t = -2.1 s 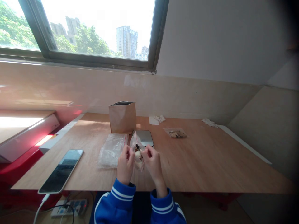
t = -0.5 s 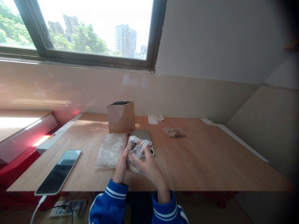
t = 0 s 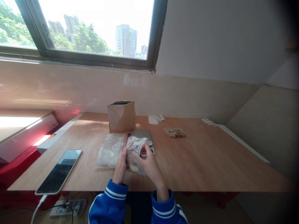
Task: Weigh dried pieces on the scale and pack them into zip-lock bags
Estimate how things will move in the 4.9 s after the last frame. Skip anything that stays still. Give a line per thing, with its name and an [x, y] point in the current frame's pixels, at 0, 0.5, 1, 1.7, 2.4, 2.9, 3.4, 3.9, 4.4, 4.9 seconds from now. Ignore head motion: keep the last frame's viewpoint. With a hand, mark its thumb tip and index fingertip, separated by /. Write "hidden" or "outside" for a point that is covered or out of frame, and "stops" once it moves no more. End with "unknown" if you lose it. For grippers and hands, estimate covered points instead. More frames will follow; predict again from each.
clear zip-lock bag: [135, 154] [128, 151] [117, 148] [113, 149] [114, 150] [114, 150] [116, 149] [119, 148] [118, 147] [116, 147]
dark brown dried piece: [135, 147] [136, 149] [152, 142] [134, 108] [126, 101] [127, 103] hidden hidden hidden hidden
bunch of pale dried slices: [134, 164] [129, 159] [119, 151] [116, 155] [116, 156] [116, 156] [117, 153] [121, 154] [122, 149] [122, 149]
left hand: [128, 148]/[133, 144] [120, 147]/[127, 146] [111, 148]/[118, 143] [112, 152]/[115, 149] [112, 153]/[115, 149] [112, 153]/[116, 147] [114, 152]/[116, 145] [115, 151]/[119, 144] [115, 155]/[116, 143] [119, 154]/[116, 145]
right hand: [135, 153]/[136, 147] [136, 153]/[136, 143] [149, 143]/[150, 139] [133, 111]/[134, 106] [125, 102]/[125, 98] [125, 104]/[128, 99] [126, 107]/[122, 108] [120, 148]/[117, 147] [121, 148]/[119, 143] [123, 140]/[122, 143]

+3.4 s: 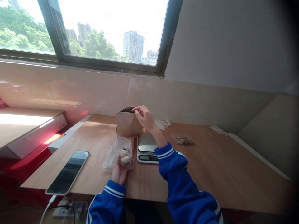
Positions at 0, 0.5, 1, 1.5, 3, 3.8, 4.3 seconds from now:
bunch of pale dried slices: [125, 156] [128, 157] [130, 153] [131, 153] [135, 113] [134, 101] [136, 110]
right hand: [137, 111]/[132, 111] [129, 152]/[126, 150] [130, 152]/[128, 147] [132, 144]/[131, 147] [138, 115]/[137, 112] [134, 101]/[134, 101] [135, 109]/[136, 112]

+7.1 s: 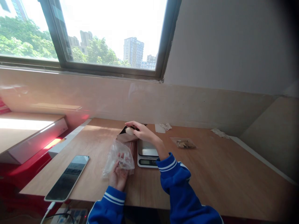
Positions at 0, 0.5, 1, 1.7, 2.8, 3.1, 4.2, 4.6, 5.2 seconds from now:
brown paper pouch: [129, 135] [129, 135] [129, 135] [128, 130] [129, 125] stops
clear zip-lock bag: [120, 157] [120, 157] [120, 158] [121, 158] [122, 159] [121, 159] [122, 159] [130, 162] [143, 167]
small black dried piece: hidden hidden hidden hidden [129, 156] [128, 155] [132, 109] hidden hidden
left hand: [119, 162]/[117, 152] [119, 162]/[117, 152] [120, 162]/[118, 153] [119, 162]/[118, 152] [126, 164]/[121, 152] [127, 165]/[121, 151] [122, 168]/[119, 157] unknown
right hand: [131, 129]/[126, 126] [128, 129]/[127, 130] [129, 132]/[126, 134] [126, 124]/[120, 124] [126, 164]/[125, 156] [127, 164]/[124, 156] [134, 112]/[131, 105] [133, 120]/[132, 114] [153, 151]/[147, 151]

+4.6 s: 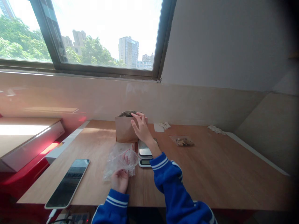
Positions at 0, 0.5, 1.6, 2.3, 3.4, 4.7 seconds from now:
clear zip-lock bag: [132, 163] [146, 169] [156, 179] [149, 159] [122, 160] [122, 160]
clear zip-lock bag: [182, 141] [182, 141] [182, 141] [182, 141] [181, 142] [149, 178]
bunch of tan dried slices: [182, 142] [182, 142] [182, 142] [182, 142] hidden [144, 192]
right hand: [134, 121]/[132, 115] [155, 151]/[148, 152] [158, 157]/[155, 164] [169, 153]/[159, 155] [179, 148]/[177, 145] [164, 158]/[164, 161]

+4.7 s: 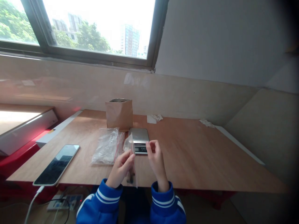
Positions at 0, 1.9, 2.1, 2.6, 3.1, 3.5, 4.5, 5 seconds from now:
clear zip-lock bag: [130, 161] [140, 148] [132, 149] [129, 149] [131, 150] [132, 149] [123, 140] [107, 143]
tan dried slice with dark edge: hidden hidden hidden hidden hidden [143, 149] [150, 147] [146, 145]
bunch of tan dried slices: [130, 175] [135, 158] [130, 151] [128, 154] [131, 153] [132, 157] [126, 147] [111, 147]
right hand: [146, 144]/[147, 147] [156, 145]/[153, 153] [146, 145]/[144, 152] [142, 147]/[138, 144] [135, 151]/[137, 143] [139, 148]/[144, 144] [154, 145]/[153, 143] [149, 144]/[151, 142]

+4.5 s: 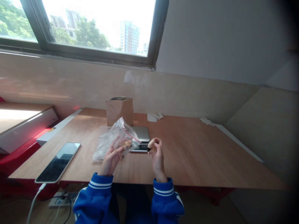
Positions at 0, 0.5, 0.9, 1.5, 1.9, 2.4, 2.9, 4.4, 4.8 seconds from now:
brown paper pouch: [120, 111] [120, 111] [120, 111] [120, 111] [118, 115] [115, 115] [114, 113] [114, 113] [116, 115]
clear zip-lock bag: [123, 138] [108, 141] [107, 143] [107, 143] [108, 144] [109, 142] [111, 139] stops
tan dried slice with dark edge: [150, 144] [146, 143] [133, 120] [124, 98] [122, 101] hidden hidden hidden hidden
bunch of tan dried slices: [126, 145] [112, 145] [111, 146] [111, 146] [111, 148] [112, 148] [114, 144] [122, 103] [117, 97]
left hand: [121, 147]/[119, 134] [110, 143]/[111, 139] [110, 144]/[111, 141] [110, 145]/[111, 141] [110, 146]/[111, 142] [111, 146]/[111, 141] [113, 147]/[113, 137] [111, 149]/[108, 142] [111, 149]/[108, 142]
right hand: [155, 143]/[153, 141] [149, 142]/[152, 139] [136, 122]/[138, 121] [125, 98]/[123, 97] [123, 102]/[122, 101] [121, 107]/[119, 108] [117, 142]/[117, 142] [126, 105]/[127, 102] [118, 97]/[118, 95]

